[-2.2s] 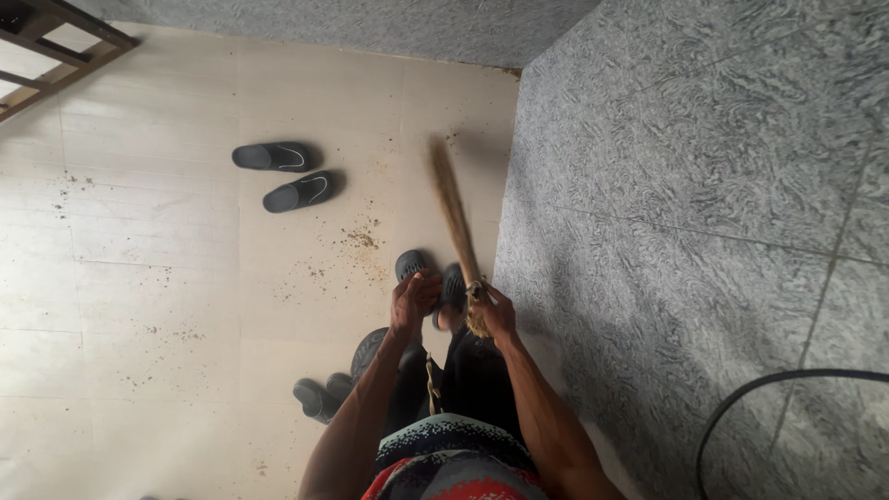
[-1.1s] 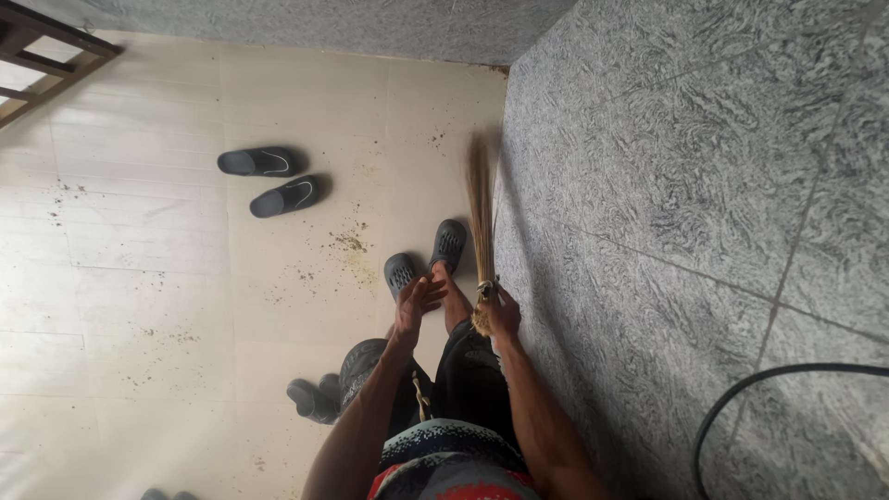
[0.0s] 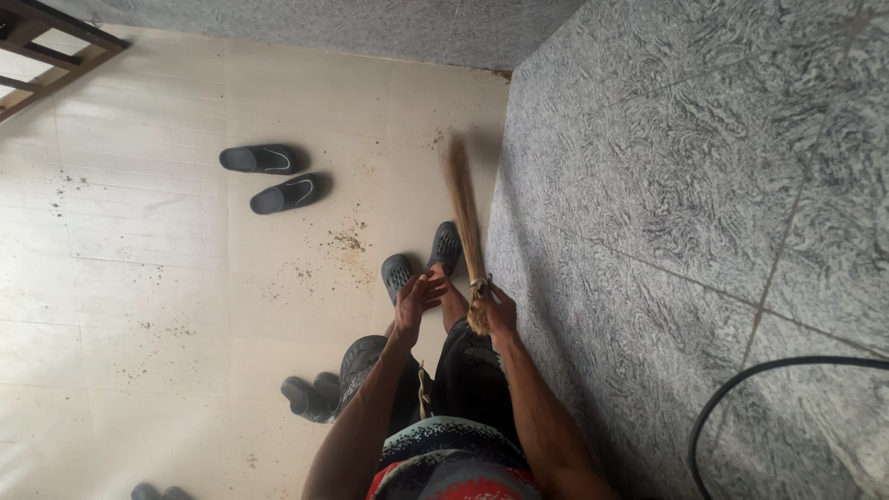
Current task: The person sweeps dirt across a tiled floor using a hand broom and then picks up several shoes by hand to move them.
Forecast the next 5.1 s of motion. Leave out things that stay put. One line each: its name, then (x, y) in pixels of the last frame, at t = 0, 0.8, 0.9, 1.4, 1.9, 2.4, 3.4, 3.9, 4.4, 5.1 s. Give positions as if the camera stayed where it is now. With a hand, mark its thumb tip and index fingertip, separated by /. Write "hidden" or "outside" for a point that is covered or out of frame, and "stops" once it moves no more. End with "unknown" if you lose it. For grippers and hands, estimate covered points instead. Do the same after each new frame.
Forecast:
straw hand broom: (468, 233) (465, 246) (460, 247) (444, 237) (434, 226) (482, 221) (444, 214) (445, 222) (477, 198) (494, 184)
left hand: (421, 276)/(434, 273) (412, 277)/(426, 274) (410, 277)/(423, 273) (400, 275)/(413, 270) (395, 275)/(410, 270) (399, 259)/(413, 254) (406, 254)/(418, 249) (401, 255)/(414, 249) (413, 244)/(425, 239) (436, 221)/(447, 221)
right hand: (476, 304)/(482, 284) (470, 308)/(477, 289) (463, 300)/(465, 287) (453, 307)/(460, 283) (444, 281)/(445, 273) (473, 271)/(481, 259) (451, 252)/(451, 263) (450, 272)/(449, 263) (471, 252)/(474, 242) (492, 220)/(491, 222)

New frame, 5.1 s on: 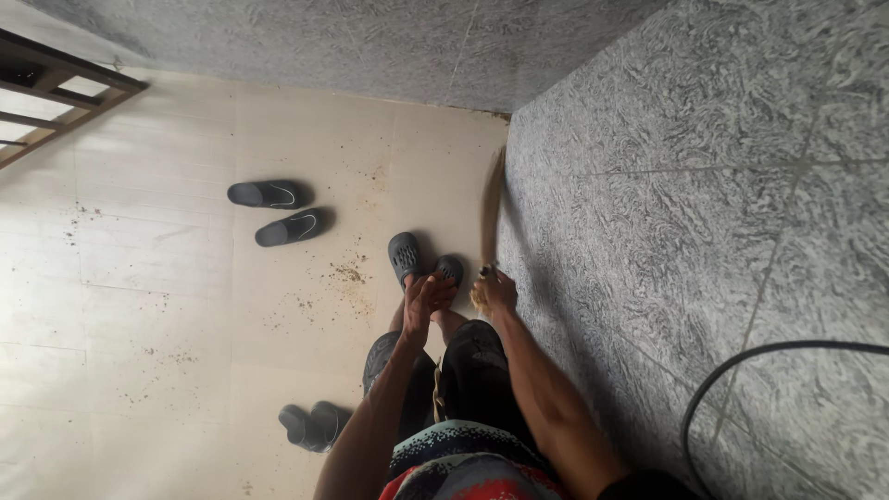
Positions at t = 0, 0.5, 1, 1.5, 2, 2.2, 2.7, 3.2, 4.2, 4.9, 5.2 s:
straw hand broom: (489, 233) (488, 224) (496, 209) (493, 202) (492, 206) (495, 192) (503, 198) (478, 213) (480, 193) (481, 206) (474, 196)
left hand: (429, 277)/(441, 274) (429, 260)/(441, 258) (432, 253)/(444, 255) (431, 250)/(443, 253) (431, 248)/(442, 251) (433, 244)/(444, 246) (430, 243)/(444, 246) (437, 248)/(448, 250) (436, 232)/(447, 232) (427, 239)/(438, 238) (422, 239)/(432, 239)
right hand: (486, 268)/(485, 269) (475, 288)/(492, 271) (479, 274)/(491, 263) (483, 275)/(502, 261) (483, 278)/(500, 257) (484, 248)/(493, 239) (482, 256)/(497, 243) (476, 260)/(475, 256) (474, 242)/(483, 230) (458, 280)/(485, 259) (453, 256)/(482, 238)

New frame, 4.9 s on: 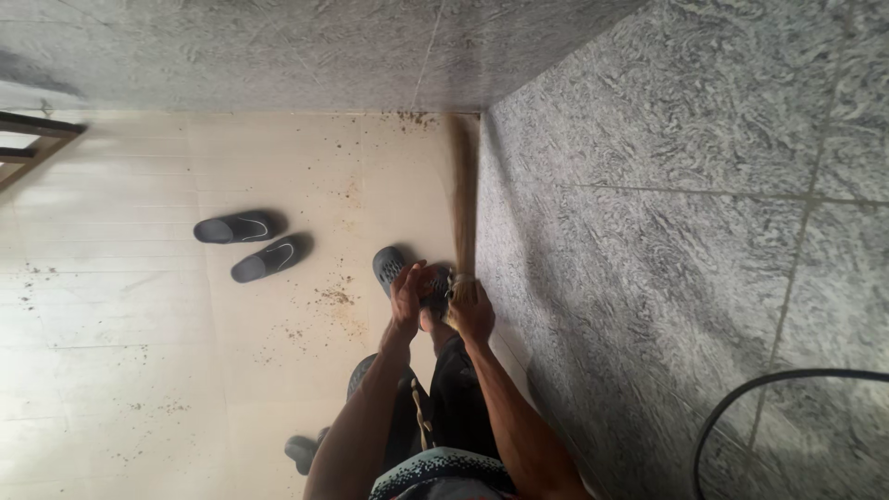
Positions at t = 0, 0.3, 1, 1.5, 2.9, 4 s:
right hand: (451, 299)/(475, 274) (443, 274)/(469, 250) (451, 310)/(480, 284) (453, 307)/(482, 283) (469, 249)/(459, 244) (479, 244)/(470, 250)

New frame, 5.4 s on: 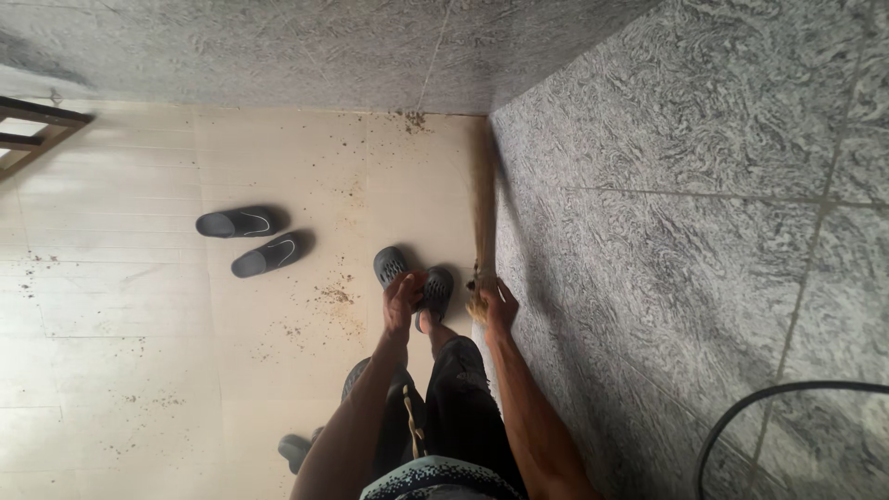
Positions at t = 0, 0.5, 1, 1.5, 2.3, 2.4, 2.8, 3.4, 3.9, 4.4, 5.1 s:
straw hand broom: (483, 225) (472, 230) (452, 197) (473, 206) (472, 221) (484, 220) (462, 225) (473, 220) (469, 222) (434, 245) (416, 263)
left hand: (408, 276)/(421, 274) (402, 279)/(415, 277) (398, 279)/(411, 276) (399, 279)/(410, 275) (399, 276)/(413, 274) (398, 279)/(411, 277) (403, 284)/(415, 279) (405, 288)/(421, 280) (404, 286)/(417, 281) (401, 289)/(414, 284) (393, 291)/(406, 286)
right hand: (483, 293)/(492, 277) (472, 293)/(455, 283) (451, 222)/(446, 225) (466, 248)/(464, 242) (465, 285)/(478, 266) (468, 278)/(481, 261) (461, 294)/(470, 268) (475, 292)/(490, 265) (471, 293)/(491, 266) (436, 304)/(437, 292) (429, 321)/(430, 314)

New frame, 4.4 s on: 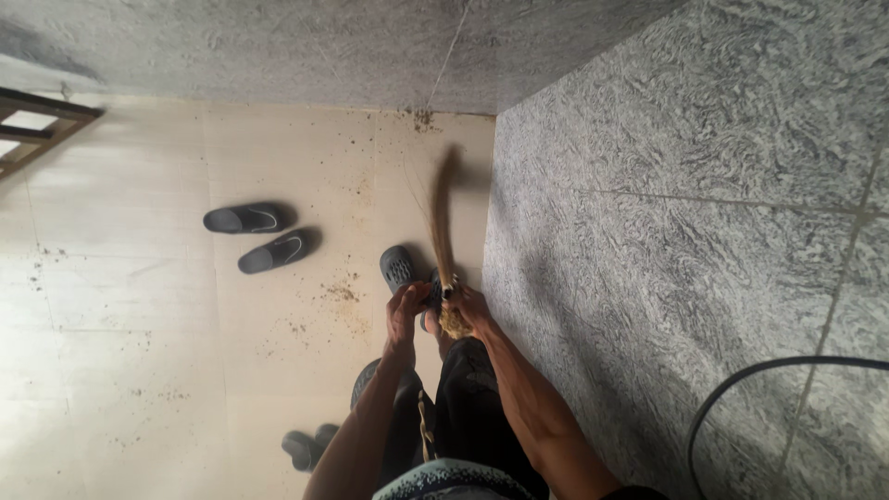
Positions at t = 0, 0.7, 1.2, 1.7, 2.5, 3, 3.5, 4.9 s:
straw hand broom: (442, 242) (423, 259) (424, 264) (452, 239) (481, 220) (497, 217) (479, 218) (407, 232)
left hand: (410, 286)/(422, 281) (401, 288)/(414, 283) (399, 287)/(415, 282) (396, 281)/(411, 276) (396, 271)/(411, 268) (400, 271)/(415, 267) (397, 275)/(413, 270) (383, 279)/(399, 272)
right hand: (444, 301)/(445, 289) (436, 318)/(437, 311) (439, 328)/(443, 307) (451, 302)/(458, 289) (477, 266)/(474, 266) (484, 274)/(501, 264) (472, 285)/(492, 268) (438, 301)/(441, 283)

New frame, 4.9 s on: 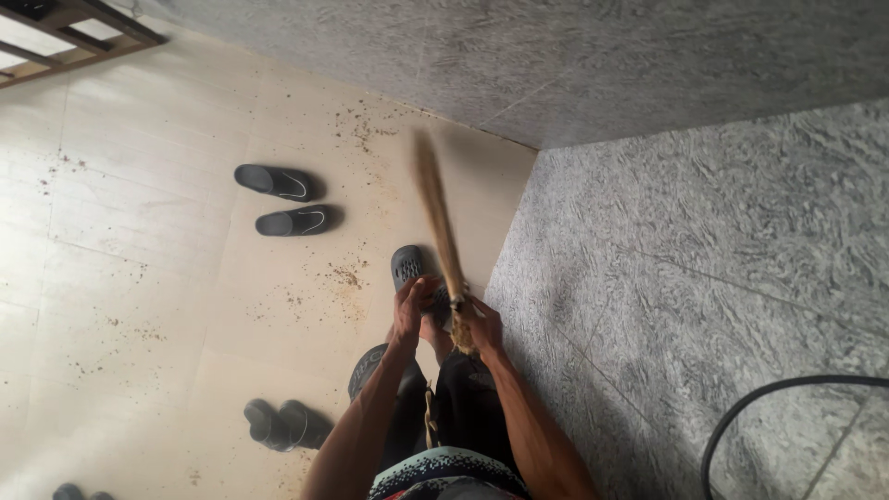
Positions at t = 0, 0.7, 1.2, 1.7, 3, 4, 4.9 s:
straw hand broom: (444, 242) (447, 228) (418, 201) (443, 194) (468, 217) (484, 218) (422, 208)
left hand: (419, 281)/(432, 277) (398, 262)/(415, 258) (403, 247)/(417, 242) (403, 232)/(417, 227) (416, 234)/(431, 231) (436, 234)/(447, 231) (410, 240)/(423, 235)
right hand: (458, 314)/(463, 297) (456, 291)/(458, 279) (437, 251)/(440, 249) (468, 249)/(469, 239) (473, 272)/(481, 264) (487, 244)/(489, 254) (456, 265)/(456, 256)

